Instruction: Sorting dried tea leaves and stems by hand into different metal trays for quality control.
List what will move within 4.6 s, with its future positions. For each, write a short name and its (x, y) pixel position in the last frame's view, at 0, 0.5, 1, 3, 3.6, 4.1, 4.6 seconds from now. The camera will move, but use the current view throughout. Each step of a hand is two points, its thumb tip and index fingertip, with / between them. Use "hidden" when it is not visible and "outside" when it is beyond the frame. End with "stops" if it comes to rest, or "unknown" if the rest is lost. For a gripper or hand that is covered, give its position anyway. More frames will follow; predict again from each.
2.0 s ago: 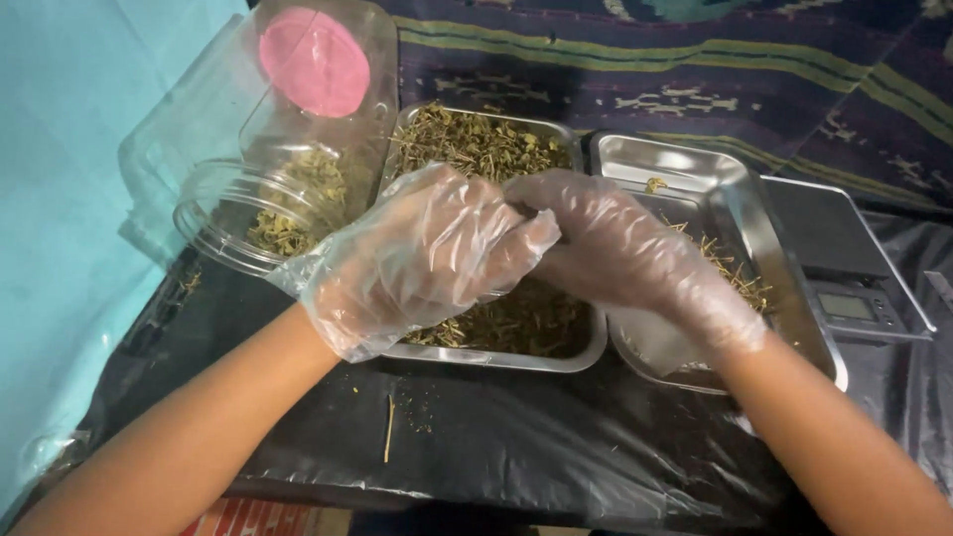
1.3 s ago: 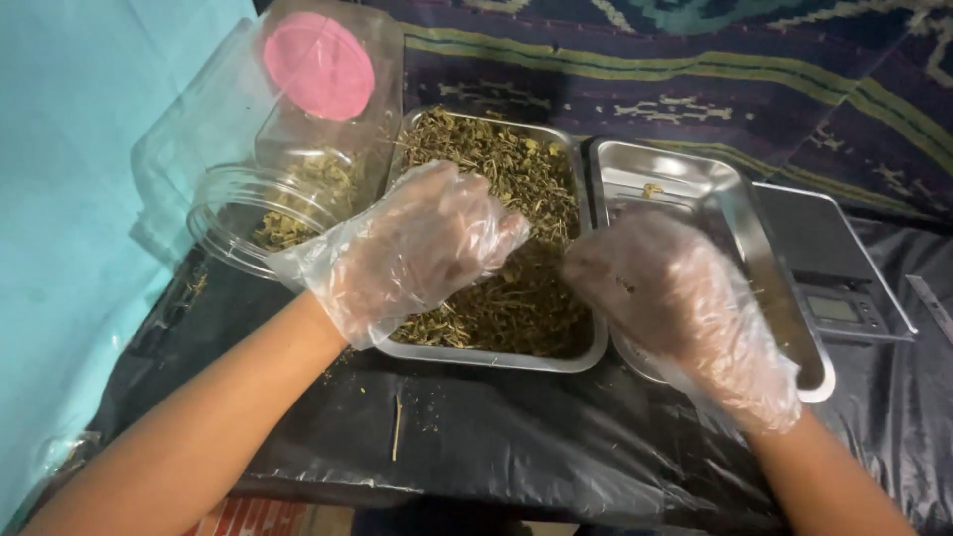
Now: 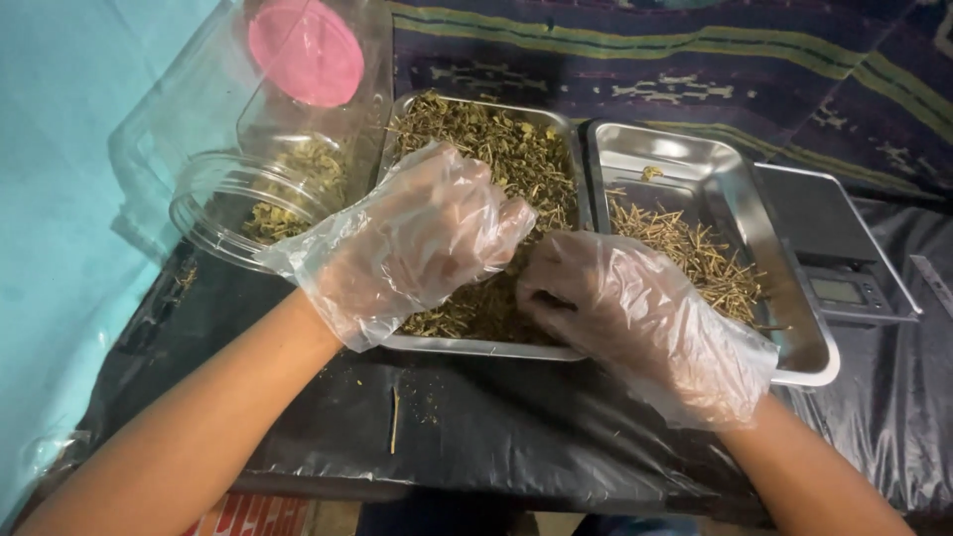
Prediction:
left hand: (471, 234)/(506, 196) (478, 196)/(494, 189) (485, 258)/(499, 229) (403, 243)/(437, 245) (522, 207)/(486, 246) (302, 80)/(249, 45) (313, 101)/(255, 57)
right hand: (533, 292)/(532, 290) (532, 300)/(531, 295) (550, 265)/(551, 254) (630, 218)/(621, 218) (494, 270)/(502, 274) (653, 193)/(641, 203) (508, 285)/(503, 258)

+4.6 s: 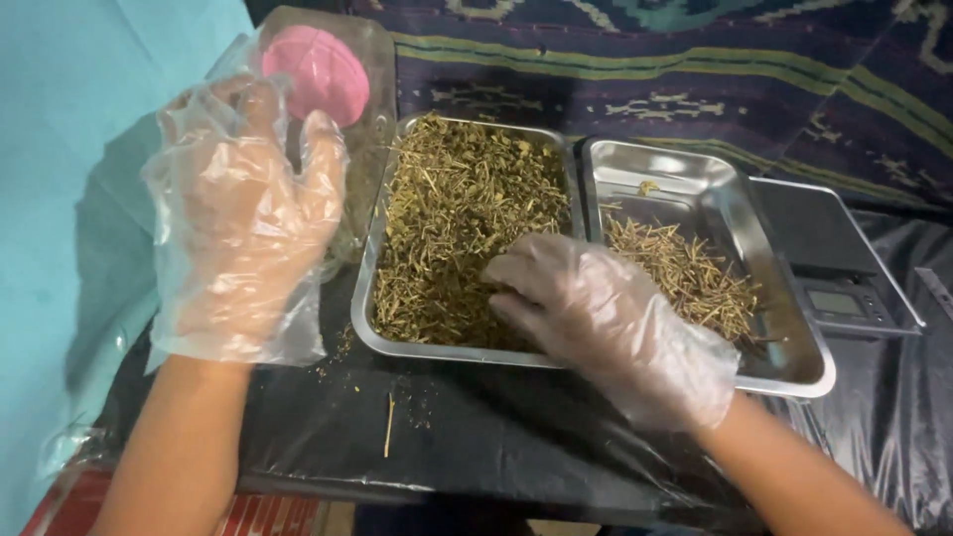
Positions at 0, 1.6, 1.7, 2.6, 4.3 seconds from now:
left hand: (319, 121)/(269, 81) (439, 192)/(482, 189) (432, 195)/(452, 193) (410, 162)/(428, 184) (412, 160)/(419, 176)
right hand: (503, 292)/(498, 266) (626, 216)/(617, 186) (656, 230)/(650, 226) (480, 239)/(454, 193) (528, 221)/(524, 222)

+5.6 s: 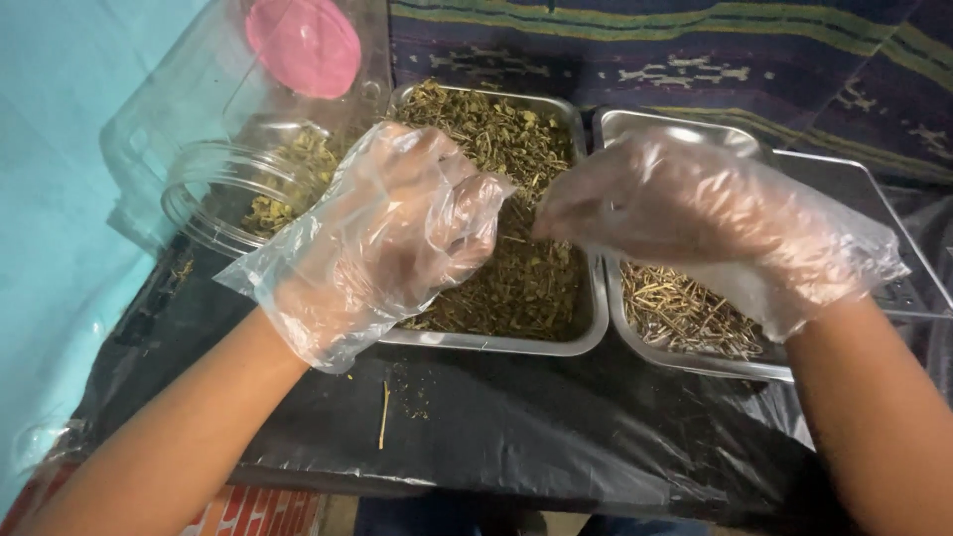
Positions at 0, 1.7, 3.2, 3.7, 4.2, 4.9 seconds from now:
left hand: (424, 147)/(436, 159) (482, 188)/(492, 196) (489, 206)/(495, 180) (484, 216)/(504, 187) (436, 149)/(436, 180) (425, 199)/(462, 190)
right hand: (558, 213)/(541, 220) (511, 207)/(508, 183) (627, 196)/(624, 210) (490, 271)/(474, 224) (515, 200)/(519, 220) (541, 169)/(549, 187)

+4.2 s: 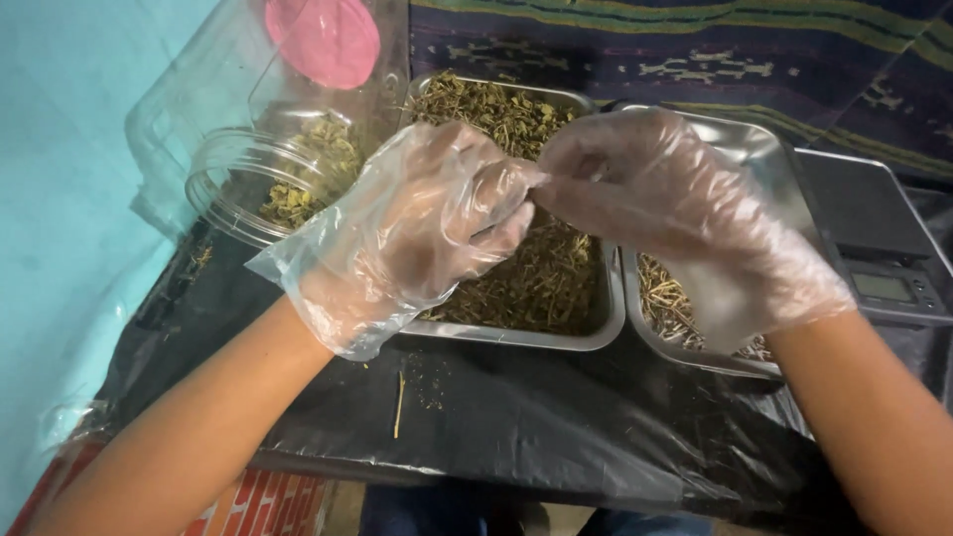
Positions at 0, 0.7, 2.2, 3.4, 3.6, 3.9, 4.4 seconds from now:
left hand: (457, 135)/(457, 167) (444, 186)/(480, 178) (251, 279)/(289, 234) (497, 158)/(570, 167) (523, 172)/(573, 155) (521, 189)/(573, 200) (472, 152)/(488, 178)
right hand: (535, 188)/(538, 209) (560, 158)/(566, 177) (500, 251)/(495, 265) (613, 204)/(600, 210) (631, 189)/(622, 194) (563, 236)/(575, 212) (599, 211)/(622, 208)

